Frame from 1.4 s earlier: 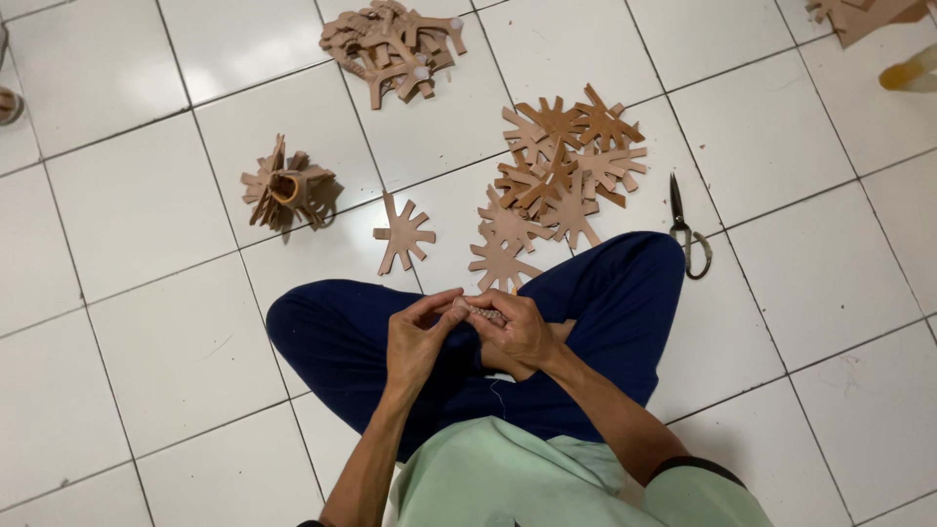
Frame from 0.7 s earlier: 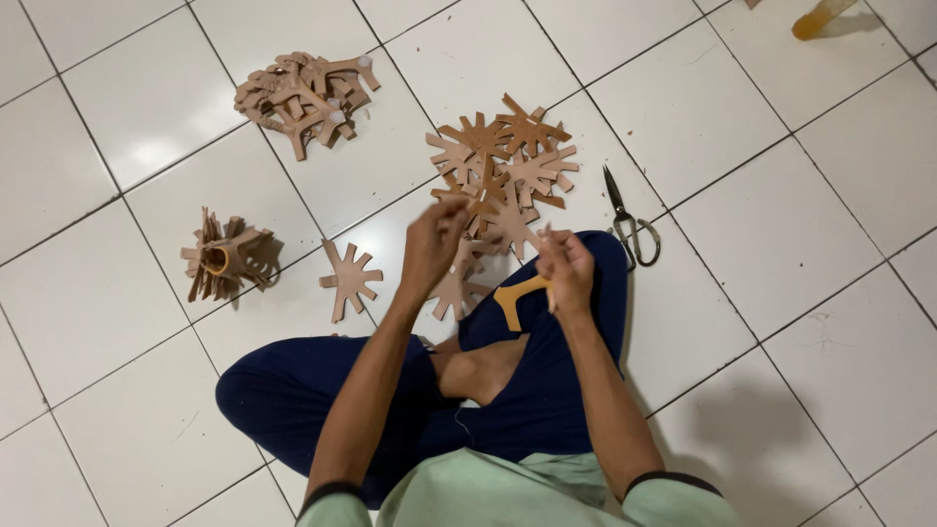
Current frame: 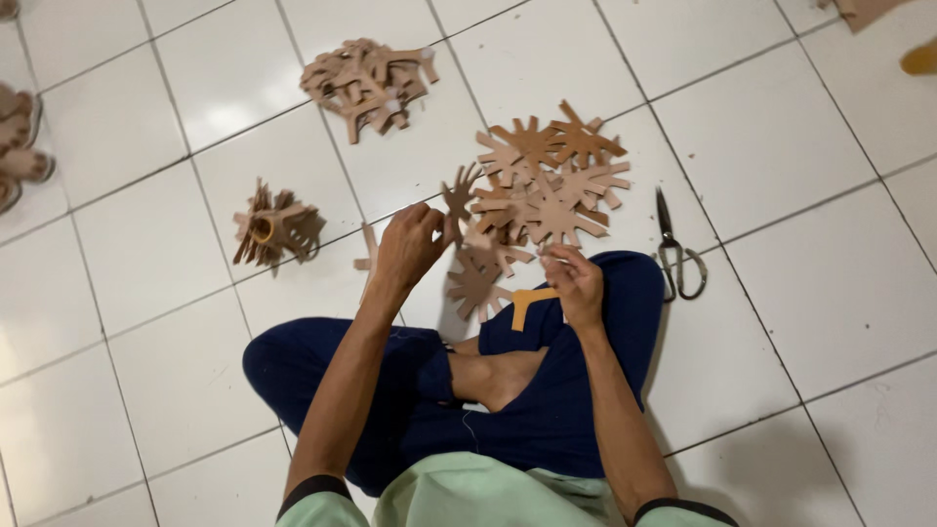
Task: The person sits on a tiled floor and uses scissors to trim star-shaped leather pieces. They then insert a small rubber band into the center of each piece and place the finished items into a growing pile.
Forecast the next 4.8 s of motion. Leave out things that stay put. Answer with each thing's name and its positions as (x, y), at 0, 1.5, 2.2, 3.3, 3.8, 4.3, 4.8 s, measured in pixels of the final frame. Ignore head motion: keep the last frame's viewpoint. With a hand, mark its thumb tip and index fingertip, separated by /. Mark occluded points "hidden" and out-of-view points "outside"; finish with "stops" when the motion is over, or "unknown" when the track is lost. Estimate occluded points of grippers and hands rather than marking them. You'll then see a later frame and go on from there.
Y-shaped leather strap with orange underside: (527, 300) hidden hidden (477, 312) (481, 309) (486, 306) hidden
star-shaped leather piece: (460, 195) (475, 350) (464, 335) (462, 337) (474, 351) (470, 342) (467, 358)
left hand: (453, 219)/(443, 222) (463, 320)/(466, 296) (457, 305)/(450, 283) (449, 306)/(456, 301) (452, 310)/(455, 307) (453, 308)/(455, 296) (457, 317)/(458, 313)
right hand: (545, 258)/(542, 246) (487, 309)/(487, 304) (474, 308)/(475, 301) (457, 330)/(453, 295) (463, 322)/(467, 309) (468, 315)/(464, 292) (469, 331)/(477, 317)

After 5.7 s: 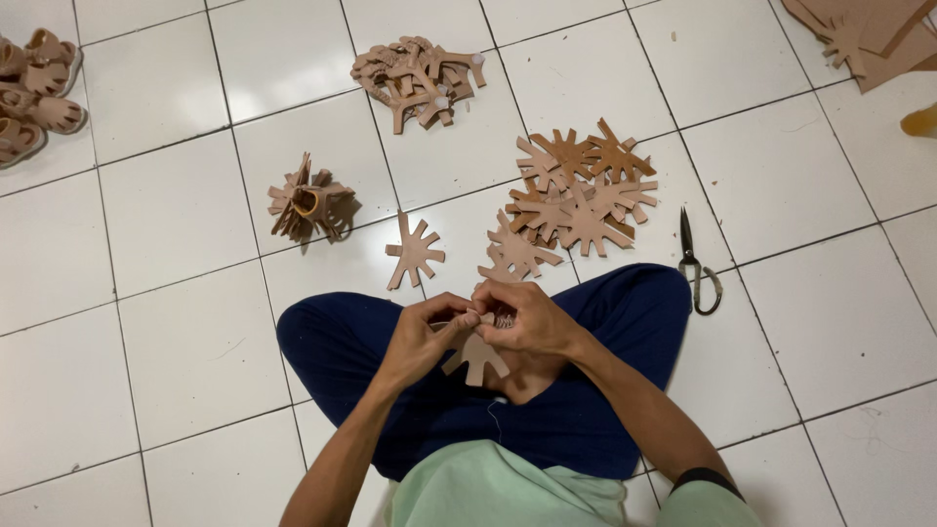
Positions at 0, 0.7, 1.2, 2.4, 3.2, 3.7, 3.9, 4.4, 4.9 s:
Y-shaped leather strap with orange underside: hidden (501, 303) (500, 306) (464, 249) (477, 268) (472, 304) (471, 308) (317, 187) (320, 196)
star-shaped leather piece: (477, 351) (467, 326) (470, 319) (512, 294) (495, 322) (463, 252) (445, 250) (287, 167) (298, 187)
left hand: (472, 318)/(476, 313) (452, 291)/(451, 278) (467, 281)/(463, 268) (440, 252)/(459, 237) (478, 293)/(458, 255) (455, 280)/(454, 269) (463, 292)/(455, 275) (313, 191)/(316, 187) (319, 203)/(308, 208)
right hand: (485, 331)/(481, 316) (482, 309)/(483, 290) (489, 292)/(480, 272) (505, 277)/(502, 256) (489, 286)/(495, 279) (476, 284)/(465, 257) (474, 291)/(461, 260) (503, 296)/(499, 279) (496, 313)/(493, 302)

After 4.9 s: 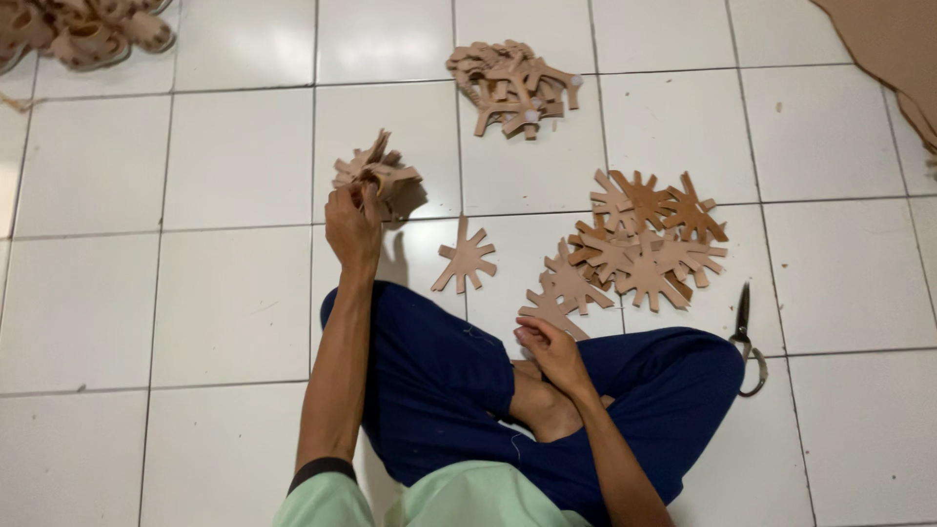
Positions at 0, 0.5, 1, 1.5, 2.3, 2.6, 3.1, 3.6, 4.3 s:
Y-shaped leather strap with orange underside: hidden hidden (478, 99) (555, 79) (520, 342) (534, 357) (572, 352) (557, 354) (548, 350)
star-shaped leather piece with brown side: (640, 196) (640, 196) (640, 196) (640, 196) (640, 196) (640, 196) (640, 196) (640, 196) (565, 178)
left hand: (375, 182)/(363, 183) (494, 138)/(483, 118) (494, 66)/(498, 49) (534, 119)/(536, 118) (498, 324)/(497, 324) (501, 348)/(503, 334) (570, 289)/(568, 282) (601, 208)/(598, 187) (546, 159)/(528, 152)
right hand: (518, 333)/(517, 321) (493, 347)/(492, 333) (478, 367)/(477, 356) (499, 333)/(502, 320) (500, 338)/(512, 318) (502, 352)/(504, 342) (608, 329)/(600, 331) (605, 313)/(594, 310) (594, 310)/(584, 306)

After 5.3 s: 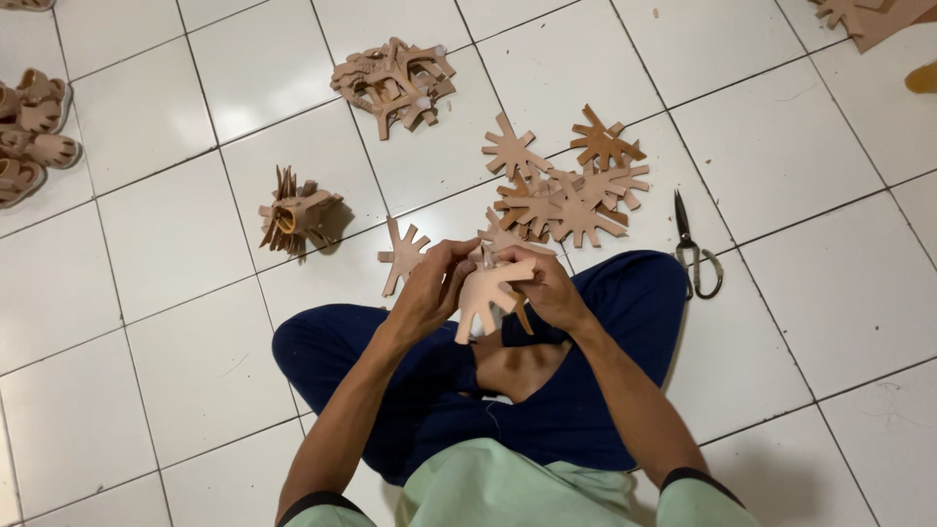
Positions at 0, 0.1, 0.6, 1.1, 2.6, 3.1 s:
Y-shaped leather strap with orange underside: (518, 306) (522, 313) (501, 290) (492, 297) (507, 300) (509, 286)
star-shaped leather piece with brown side: (488, 291) (480, 303) (476, 312) (482, 331) (478, 324) (483, 321)
left hand: (471, 264)/(476, 242) (470, 274)/(478, 256) (474, 279)/(465, 265) (475, 298)/(471, 289) (462, 287)/(464, 283) (466, 279)/(468, 274)
right hand: (504, 279)/(493, 268) (500, 277)/(489, 280) (485, 284)/(488, 277) (485, 305)/(487, 280) (486, 301)/(485, 285) (480, 289)/(480, 271)

